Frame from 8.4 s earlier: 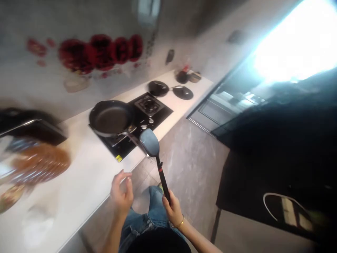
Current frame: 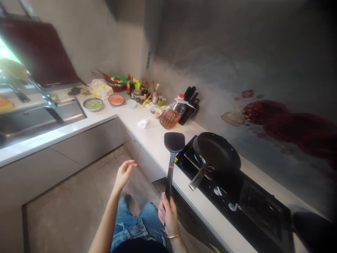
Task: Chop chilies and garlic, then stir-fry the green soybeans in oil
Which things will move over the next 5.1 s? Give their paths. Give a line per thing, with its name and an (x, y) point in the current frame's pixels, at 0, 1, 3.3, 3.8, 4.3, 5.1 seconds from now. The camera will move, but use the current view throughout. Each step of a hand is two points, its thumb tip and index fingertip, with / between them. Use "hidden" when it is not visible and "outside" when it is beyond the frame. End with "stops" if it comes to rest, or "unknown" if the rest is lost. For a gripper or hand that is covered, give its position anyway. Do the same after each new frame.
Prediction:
black spatula with red band: (171, 167) (167, 132) (145, 95) (146, 97) (147, 97) (144, 95)
small white bowl of oil: hidden (167, 109) (167, 109) (168, 108) (168, 108) (168, 95)
left hand: (135, 164)/(135, 162) (157, 103)/(158, 103) (140, 97)/(141, 102) (141, 99)/(141, 104) (142, 99)/(142, 103) (139, 99)/(140, 103)
right hand: (164, 194)/(162, 201) (157, 136)/(155, 144) unknown

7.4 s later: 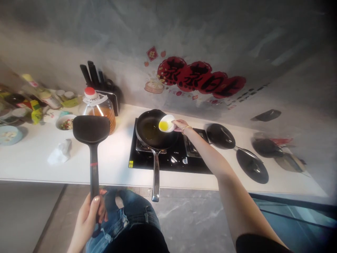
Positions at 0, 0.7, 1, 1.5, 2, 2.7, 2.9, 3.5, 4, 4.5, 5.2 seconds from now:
black spatula with red band: (94, 164) (100, 163) (92, 166) (98, 165) (95, 169) (95, 172) (93, 173) (93, 172) (94, 171) (82, 172) outside
small white bowl of oil: (167, 124) (164, 130) (163, 122) (178, 118) (183, 122) (174, 127) (171, 128) (166, 130) (173, 123) (176, 126) (85, 133)
left hand: (99, 194)/(103, 191) (104, 194)/(107, 190) (97, 197)/(101, 193) (101, 196)/(105, 192) (98, 202)/(103, 197) (98, 206)/(104, 201) (96, 208)/(102, 202) (96, 207)/(102, 201) (97, 205)/(103, 200) (86, 205)/(96, 200) outside
right hand: (171, 122)/(173, 122) (168, 128)/(170, 127) (170, 122)/(169, 123) (185, 120)/(182, 119) (191, 125)/(186, 123) (180, 128)/(182, 127) (177, 128)/(178, 127) (172, 129)/(173, 128) (181, 125)/(178, 124) (183, 130)/(179, 126) (89, 136)/(89, 134)

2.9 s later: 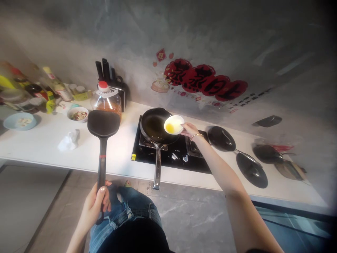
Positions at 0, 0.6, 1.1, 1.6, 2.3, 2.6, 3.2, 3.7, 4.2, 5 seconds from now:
black spatula with red band: (103, 156) (102, 156) (104, 155) (93, 153) outside outside outside (21, 136) outside outside
small white bowl of oil: (174, 125) (170, 127) (177, 119) (180, 122) (94, 122) (74, 137) (74, 140) stops
left hand: (104, 185)/(109, 183) (104, 184)/(108, 182) (106, 183)/(110, 181) (97, 181)/(104, 180) outside/(11, 171) outside outside (1, 161)/(27, 161) outside outside
right hand: (180, 125)/(181, 124) (175, 126)/(176, 125) (184, 122)/(181, 121) (186, 126)/(183, 122) (100, 125)/(100, 124) (80, 139)/(82, 138) (77, 141)/(81, 143) (20, 166)/(27, 161) outside outside

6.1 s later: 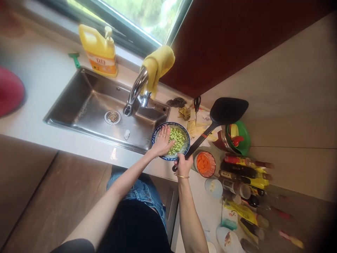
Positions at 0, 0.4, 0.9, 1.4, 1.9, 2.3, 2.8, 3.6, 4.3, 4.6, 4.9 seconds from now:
black spatula with red band: (204, 136) (201, 130) (205, 129) (207, 128) (208, 127) (209, 126) (209, 125) (209, 123) (211, 121) stops
blue patterned bowl of green soybeans: (171, 141) (169, 137) (172, 137) (174, 137) (175, 136) (176, 136) (176, 137) (176, 135) (178, 135) stops
left hand: (174, 140)/(169, 128) (171, 136)/(168, 123) (175, 135)/(171, 122) (176, 135)/(173, 122) (178, 135)/(174, 122) unknown
right hand: (178, 151)/(182, 147) (175, 148)/(180, 142) (179, 148)/(187, 139) (181, 148)/(189, 138) (181, 148)/(189, 138) (182, 149)/(191, 137) (183, 148)/(191, 137) (183, 147)/(190, 137) (186, 146)/(194, 134) stops

